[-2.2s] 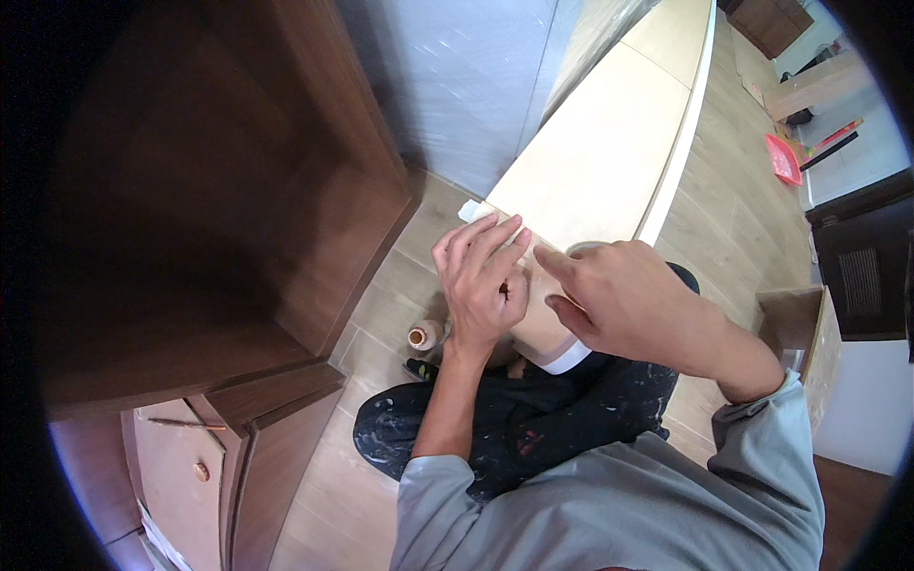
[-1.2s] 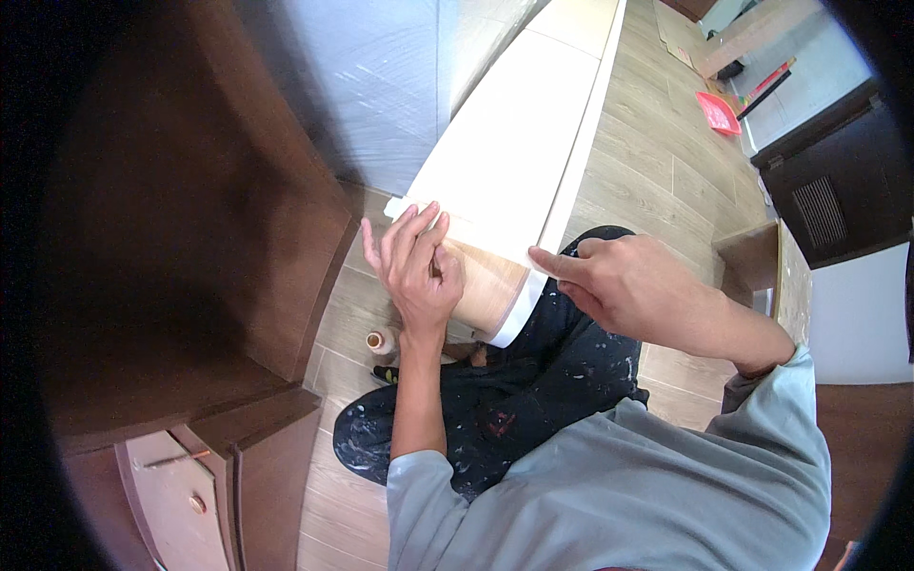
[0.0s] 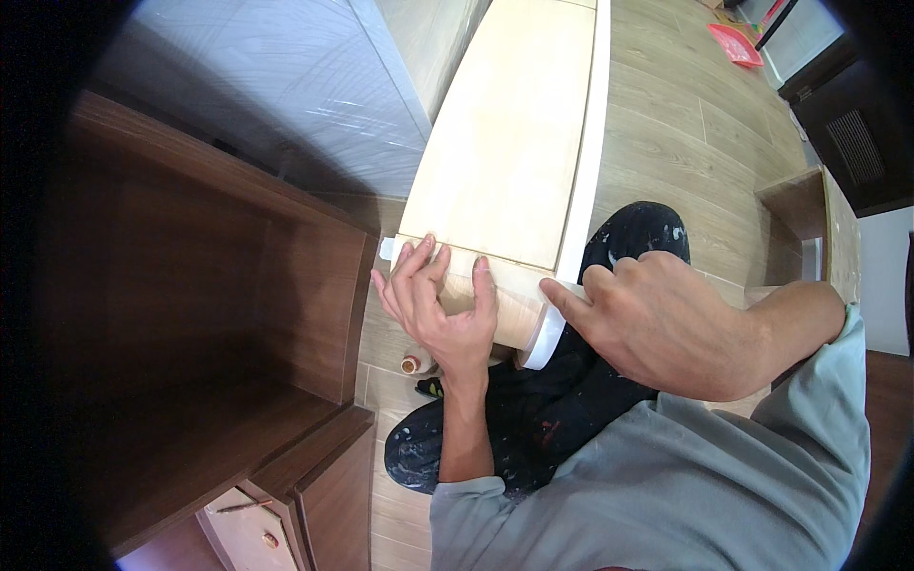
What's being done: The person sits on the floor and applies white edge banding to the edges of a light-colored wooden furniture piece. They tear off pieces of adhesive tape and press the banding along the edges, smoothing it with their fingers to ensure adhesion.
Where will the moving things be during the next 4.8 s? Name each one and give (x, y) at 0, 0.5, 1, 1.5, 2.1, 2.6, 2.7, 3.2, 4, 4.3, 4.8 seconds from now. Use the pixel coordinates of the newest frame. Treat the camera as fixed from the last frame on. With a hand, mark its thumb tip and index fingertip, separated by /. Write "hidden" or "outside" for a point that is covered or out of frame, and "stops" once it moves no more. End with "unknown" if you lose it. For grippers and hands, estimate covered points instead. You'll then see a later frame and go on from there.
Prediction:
left hand: (479, 264)/(453, 254) (476, 265)/(454, 244) (466, 263)/(456, 242) (473, 264)/(458, 244) (495, 269)/(458, 244) (509, 272)/(456, 236) (513, 273)/(456, 232) (491, 264)/(448, 229) (491, 263)/(446, 229) (492, 264)/(447, 230) (518, 273)/(441, 222)
right hand: (593, 319)/(574, 282) (588, 314)/(566, 277) (587, 325)/(577, 291) (603, 317)/(569, 277) (600, 319)/(570, 277) (599, 322)/(573, 277) (597, 322)/(570, 277) (595, 330)/(594, 304) (587, 317)/(564, 280) (590, 318)/(568, 282) (590, 318)/(583, 288)

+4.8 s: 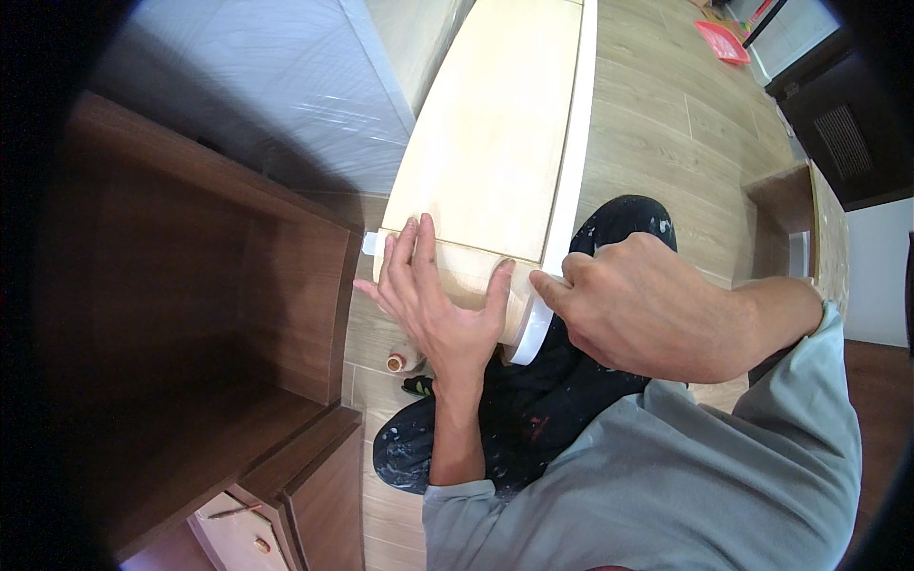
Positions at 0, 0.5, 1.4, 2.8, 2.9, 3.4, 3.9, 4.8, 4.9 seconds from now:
roll of masking tape: hidden (601, 294) hidden hidden (619, 271) (618, 269) (617, 259) (628, 312) (629, 317)
long strip of masking tape: (456, 260) (457, 259) (427, 245) (426, 238) (427, 236) (428, 234) (427, 236) (424, 241) (422, 242)
left hand: (502, 268)/(425, 216) (509, 271)/(424, 215) (522, 260)/(516, 230) (526, 263)/(530, 250) (527, 262)/(529, 251) (532, 261)/(530, 248) (530, 259)/(526, 252) (515, 258)/(510, 252) (517, 259)/(510, 253)
right hand: (577, 311)/(569, 281) (574, 316)/(560, 264) (558, 276)/(568, 259) (564, 274)/(574, 252) (563, 270)/(573, 250) (550, 266)/(564, 249) (543, 266)/(568, 245) (543, 271)/(535, 258) (544, 279)/(535, 263)

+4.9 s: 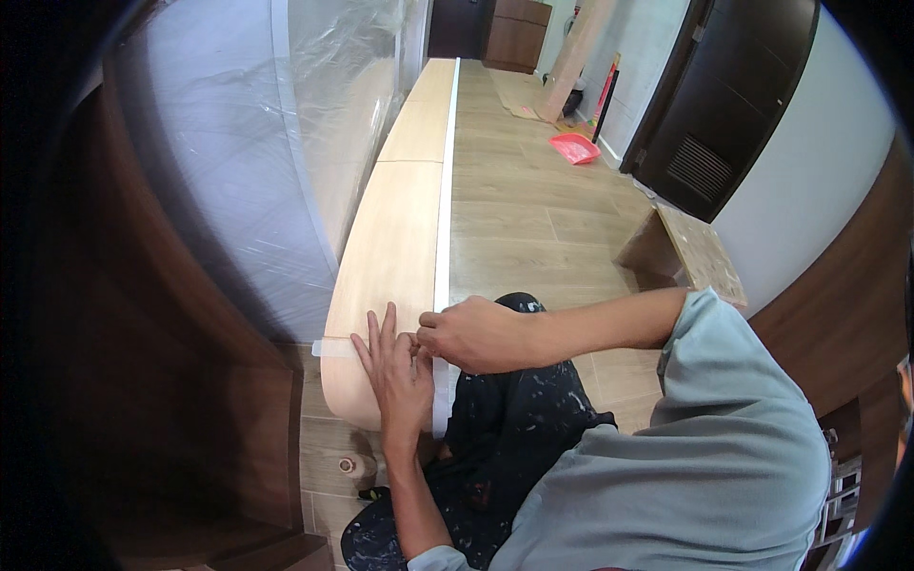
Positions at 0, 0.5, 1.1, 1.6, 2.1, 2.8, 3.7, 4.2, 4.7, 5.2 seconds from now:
roll of masking tape: (520, 369) (532, 388) (577, 429) stops
long strip of masking tape: (353, 348) (353, 348) (351, 349) (354, 348) (355, 347) (354, 345) (375, 353) stops
left hand: (422, 351)/(417, 348) (419, 351)/(423, 345) (422, 370)/(427, 348) (425, 370)/(426, 344) (427, 364)/(424, 341) (430, 361)/(415, 312) (430, 387)/(421, 365) (434, 395)/(432, 373) (451, 398)/(443, 375) (461, 402)/(445, 377)
right hand: (441, 353)/(433, 344) (529, 395)/(521, 385) (532, 415)/(506, 379) (443, 350)/(439, 332) (437, 347)/(431, 335) (440, 357)/(437, 345) (546, 349)/(542, 331) stops

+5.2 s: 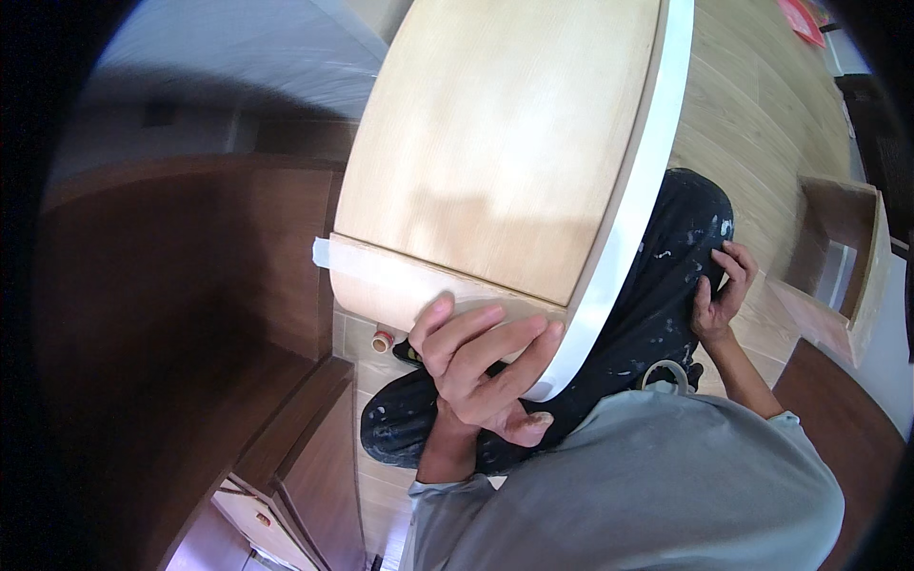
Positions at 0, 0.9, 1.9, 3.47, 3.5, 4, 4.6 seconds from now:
roll of masking tape: (664, 380) (664, 380) (664, 380) (599, 376) (600, 379) (615, 369) (626, 365)
small piece of masking tape: hidden hidden hidden hidden hidden (623, 407) (610, 380)
left hand: (559, 436)/(556, 334) (325, 248)/(287, 217) (325, 214)/(312, 193) (591, 427)/(551, 398) (586, 426)/(557, 406) (607, 410)/(608, 418) (608, 381)/(600, 383)
right hand: (700, 275)/(714, 251) (692, 258)/(700, 236) (693, 263)/(701, 240) (632, 431)/(627, 424) (632, 435)/(624, 427) (614, 418)/(603, 389) (620, 391)/(615, 383)

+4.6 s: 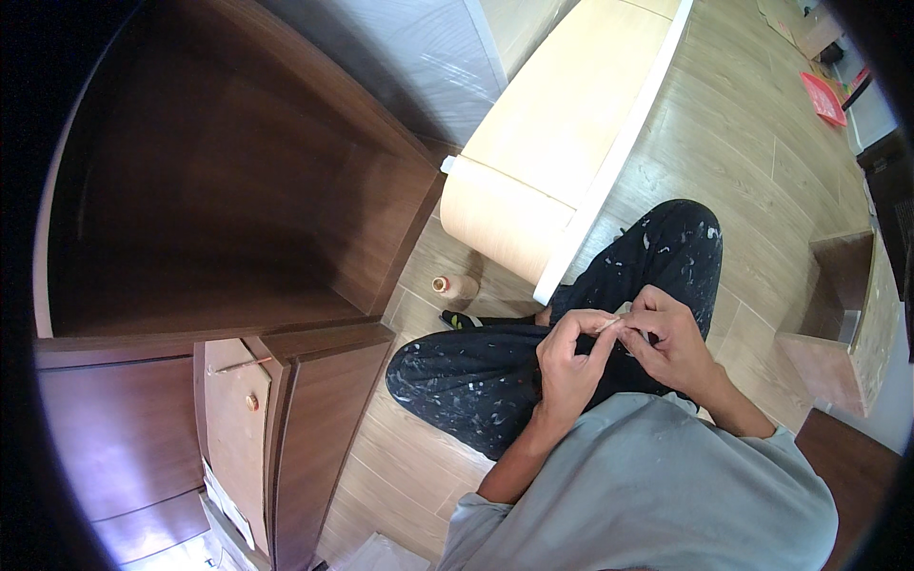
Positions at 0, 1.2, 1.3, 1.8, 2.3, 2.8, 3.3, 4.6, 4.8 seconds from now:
roll of masking tape: (628, 317) (665, 361) stops
small piece of masking tape: (614, 321) (450, 193) (449, 179) (454, 178) (454, 183) stops
left hand: (612, 325)/(606, 321) (440, 194)/(440, 192) (441, 177)/(443, 178) (454, 176)/(452, 178) (459, 184)/(452, 178) stops
right hand: (622, 333)/(618, 323) (651, 395)/(646, 348) (667, 376)/(667, 335) (691, 318)/(706, 285) unknown

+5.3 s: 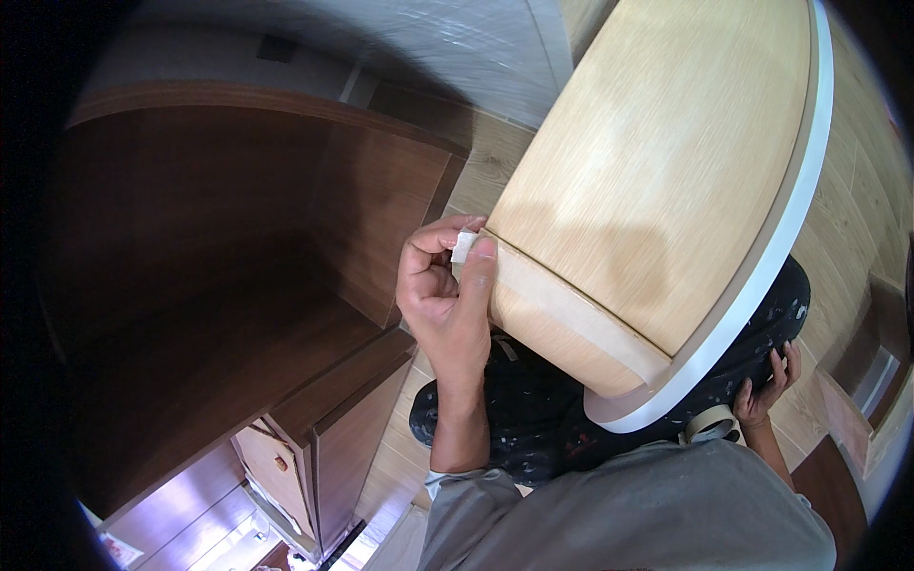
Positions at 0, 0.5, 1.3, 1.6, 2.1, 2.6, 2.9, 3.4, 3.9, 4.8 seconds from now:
left hand: (484, 242)/(464, 235) (486, 242)/(435, 221) (470, 235)/(469, 231) (468, 243)/(461, 241) (455, 235)/(449, 222) (467, 235)/(462, 233) (470, 236)/(462, 232) (468, 233)/(466, 232) (468, 230)/(470, 233) (463, 239)/(444, 226)

